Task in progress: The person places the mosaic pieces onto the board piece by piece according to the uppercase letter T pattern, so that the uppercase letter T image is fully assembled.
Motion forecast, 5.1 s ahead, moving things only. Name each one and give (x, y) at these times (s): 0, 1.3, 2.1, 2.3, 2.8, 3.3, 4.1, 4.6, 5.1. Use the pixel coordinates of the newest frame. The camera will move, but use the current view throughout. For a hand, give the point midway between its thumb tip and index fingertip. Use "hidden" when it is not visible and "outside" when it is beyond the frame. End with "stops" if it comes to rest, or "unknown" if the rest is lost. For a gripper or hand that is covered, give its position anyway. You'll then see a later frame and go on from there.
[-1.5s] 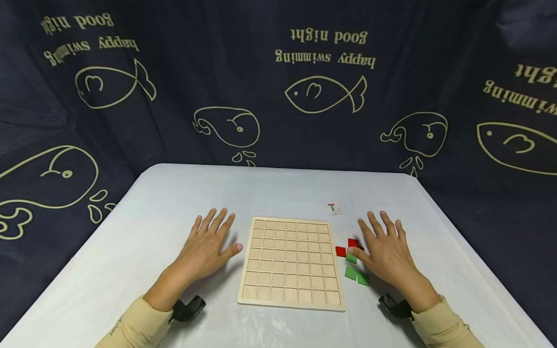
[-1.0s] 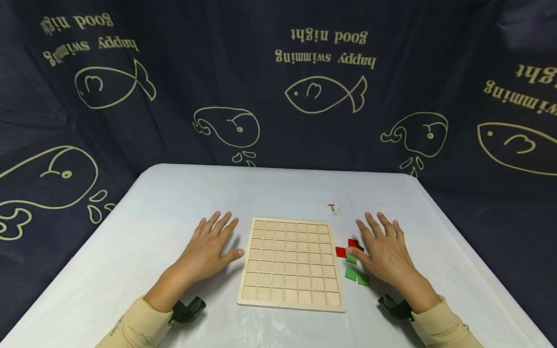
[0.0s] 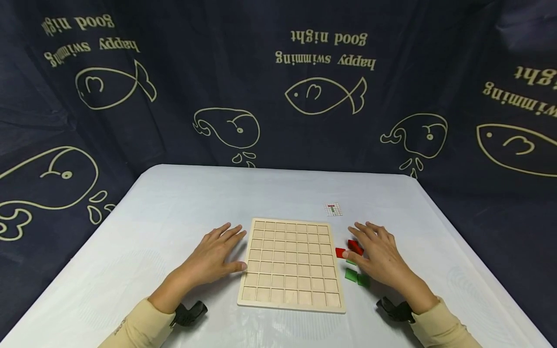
red square mosaic tile: (340, 252) (340, 252) (341, 252) (341, 252) (341, 252) (341, 253) (335, 249) (323, 245) (309, 240)
left hand: (246, 250) (251, 261) (250, 265) stops
right hand: (348, 243) (341, 250) (340, 254) (340, 255) (343, 255) (345, 256) (339, 252) (326, 247) (311, 243)

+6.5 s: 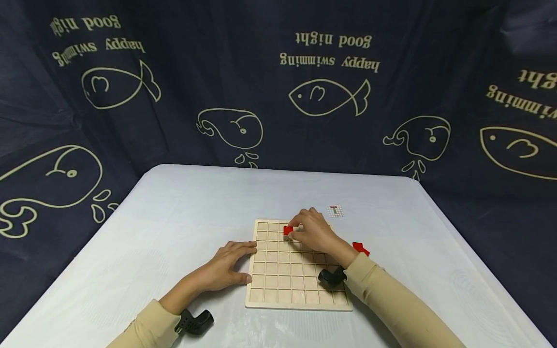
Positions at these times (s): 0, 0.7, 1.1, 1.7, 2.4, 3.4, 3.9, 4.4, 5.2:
right hand: (289, 233) (285, 236) (284, 237) (285, 237) (297, 231) (333, 233) (348, 239) (358, 248) (367, 256)

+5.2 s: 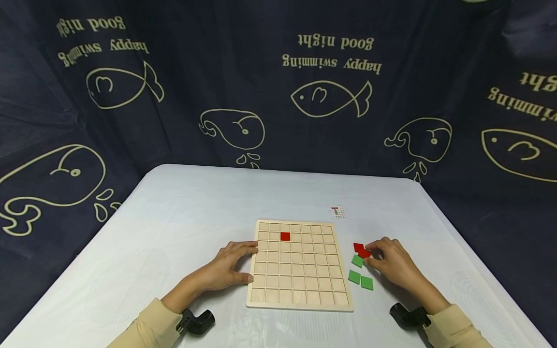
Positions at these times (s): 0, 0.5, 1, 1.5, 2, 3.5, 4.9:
red square mosaic tile: (364, 254) (364, 254) (364, 254) (364, 252) (361, 249) (332, 236) (311, 232)
right hand: (368, 257) (370, 259) (370, 258) (371, 256) (367, 252) (337, 240) (315, 235)

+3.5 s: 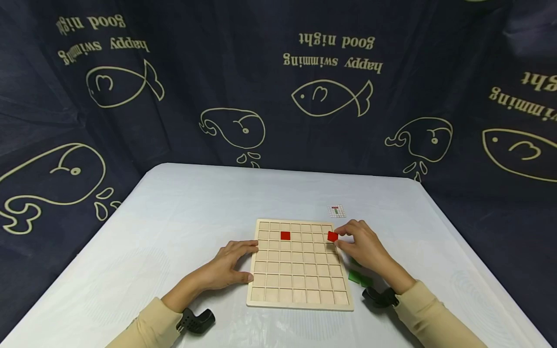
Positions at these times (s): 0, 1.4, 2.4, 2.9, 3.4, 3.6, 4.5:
red square mosaic tile: (332, 236) (311, 232) (301, 232) (297, 233) stops
right hand: (337, 239) (315, 235) (305, 234) (300, 235) stops

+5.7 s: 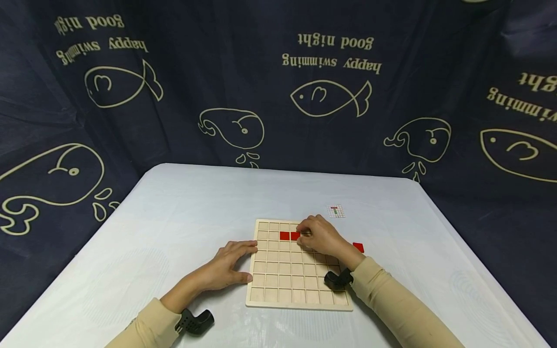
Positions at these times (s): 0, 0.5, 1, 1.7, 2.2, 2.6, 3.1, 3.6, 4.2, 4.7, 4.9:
right hand: (298, 238) (302, 234) (314, 232) (331, 236) (339, 238) (345, 239) (354, 241) (362, 246) stops

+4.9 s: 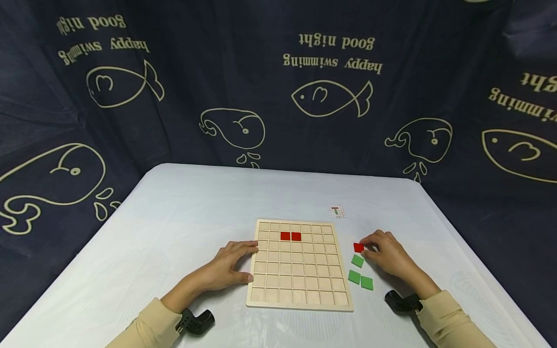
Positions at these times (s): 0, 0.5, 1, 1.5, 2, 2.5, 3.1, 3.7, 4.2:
red square mosaic tile: (359, 247) (359, 246) (356, 244) (352, 240) (347, 237) (340, 234) (334, 232) (326, 232) (319, 231)
right hand: (364, 250) (364, 249) (362, 246) (357, 243) (352, 240) (344, 238) (338, 236) (330, 234) (324, 234)

